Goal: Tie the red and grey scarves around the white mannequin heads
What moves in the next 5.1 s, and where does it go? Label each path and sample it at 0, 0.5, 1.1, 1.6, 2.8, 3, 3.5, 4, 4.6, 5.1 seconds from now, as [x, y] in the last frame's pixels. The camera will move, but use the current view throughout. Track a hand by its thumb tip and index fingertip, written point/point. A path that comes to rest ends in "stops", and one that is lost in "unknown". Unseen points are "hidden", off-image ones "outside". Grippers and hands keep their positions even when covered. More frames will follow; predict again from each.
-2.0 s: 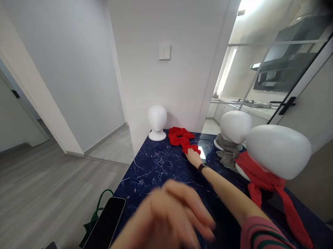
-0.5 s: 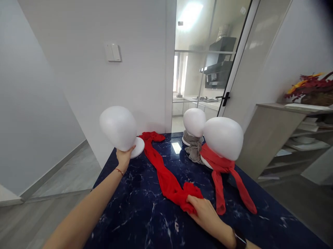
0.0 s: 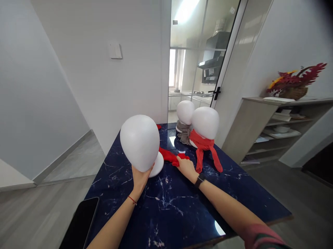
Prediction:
white mannequin head: [140, 143] [145, 149] stops
bright red scarf: [170, 156] [176, 153] [184, 160] [181, 159] [180, 167] [180, 171] [172, 176] [151, 197] [172, 197] [173, 211]
left hand: [153, 164]/[140, 156] [155, 169]/[142, 159] [153, 168]/[140, 160] [154, 169]/[140, 160] [181, 184]/[173, 166] [179, 183]/[175, 169] [164, 183]/[168, 168] unknown
right hand: [176, 163]/[177, 160] [187, 151]/[183, 150] [205, 147]/[202, 152] [188, 149]/[186, 151] [186, 152]/[186, 157] [186, 155]/[187, 159] [187, 164]/[184, 158] [178, 204]/[180, 197] outside [219, 239]/[205, 243]

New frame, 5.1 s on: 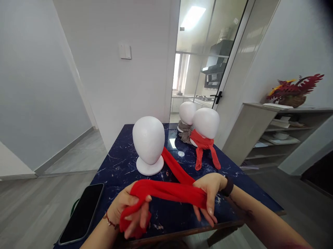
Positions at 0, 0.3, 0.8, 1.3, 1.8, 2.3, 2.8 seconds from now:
bright red scarf: [174, 192] [175, 177] [183, 187] [175, 148] [164, 102] [173, 151] [160, 170]
left hand: [137, 201]/[148, 202] [113, 196]/[121, 195] outside [88, 162]/[85, 166] [113, 114]/[116, 116] [125, 147]/[126, 148] [145, 167]/[150, 164]
right hand: [214, 215]/[202, 221] [232, 176]/[229, 187] [243, 147]/[240, 158] [245, 138]/[247, 145] [191, 103]/[190, 104] [172, 143]/[173, 144] [161, 167]/[158, 165]

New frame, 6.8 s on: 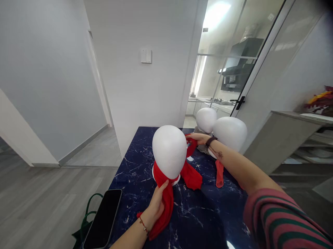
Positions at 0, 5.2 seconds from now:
left hand: [169, 180]/[169, 174] [171, 184]/[167, 189]
right hand: [188, 135]/[187, 143] [168, 194]/[165, 195]

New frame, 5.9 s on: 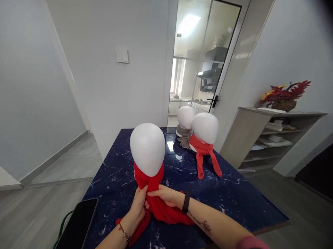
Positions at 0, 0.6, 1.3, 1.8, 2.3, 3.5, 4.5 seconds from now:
bright red scarf: [154, 187] [153, 188] [154, 189] [153, 181] [152, 180] [151, 194] [146, 187]
left hand: [152, 183]/[149, 188] [153, 183]/[150, 187] [153, 183]/[153, 184] [150, 181]/[149, 179] [150, 182]/[150, 181] [144, 198]/[152, 191] [134, 195]/[132, 194]
right hand: [147, 194]/[144, 196] [147, 196]/[144, 199] [149, 200]/[147, 202] [151, 187]/[153, 195] [153, 181]/[155, 196] [147, 187]/[147, 190] [154, 180]/[155, 181]

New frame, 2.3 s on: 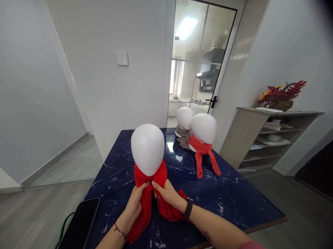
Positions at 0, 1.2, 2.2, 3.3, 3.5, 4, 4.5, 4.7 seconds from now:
bright red scarf: [152, 180] [152, 194] [146, 186] [154, 197] [153, 198] [153, 193] [153, 191] [152, 191]
left hand: [150, 182]/[151, 181] [145, 197]/[153, 191] [135, 194]/[133, 193] [149, 190]/[149, 194] [146, 188]/[146, 192] [144, 194]/[142, 189] [140, 194]/[137, 199] [132, 199]/[130, 196]
right hand: [153, 180]/[156, 196] [147, 187]/[148, 189] [154, 180]/[155, 181] [151, 186]/[150, 183] [151, 185]/[149, 186] [152, 183]/[150, 186] [155, 179]/[152, 179] [154, 180]/[151, 180]

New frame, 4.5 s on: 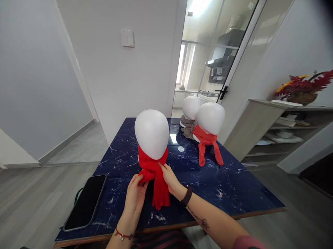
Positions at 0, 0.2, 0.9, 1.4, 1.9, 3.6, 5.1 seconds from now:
white mannequin head: [152, 135] [152, 135] [152, 135] [152, 135] [152, 135] [152, 135] [154, 126]
bright red scarf: [155, 173] [154, 172] [153, 166] [152, 168] [153, 171] [151, 177] [156, 169]
left hand: [143, 174]/[140, 178] [135, 178]/[134, 175] [133, 166]/[132, 170] [155, 184]/[151, 189] [148, 175]/[144, 180] [146, 169]/[143, 166] unknown
right hand: [158, 162]/[155, 162] [157, 163]/[154, 163] [160, 171]/[161, 173] [162, 162]/[162, 162] [164, 163]/[163, 164] [158, 166]/[160, 168] [170, 152]/[168, 151]

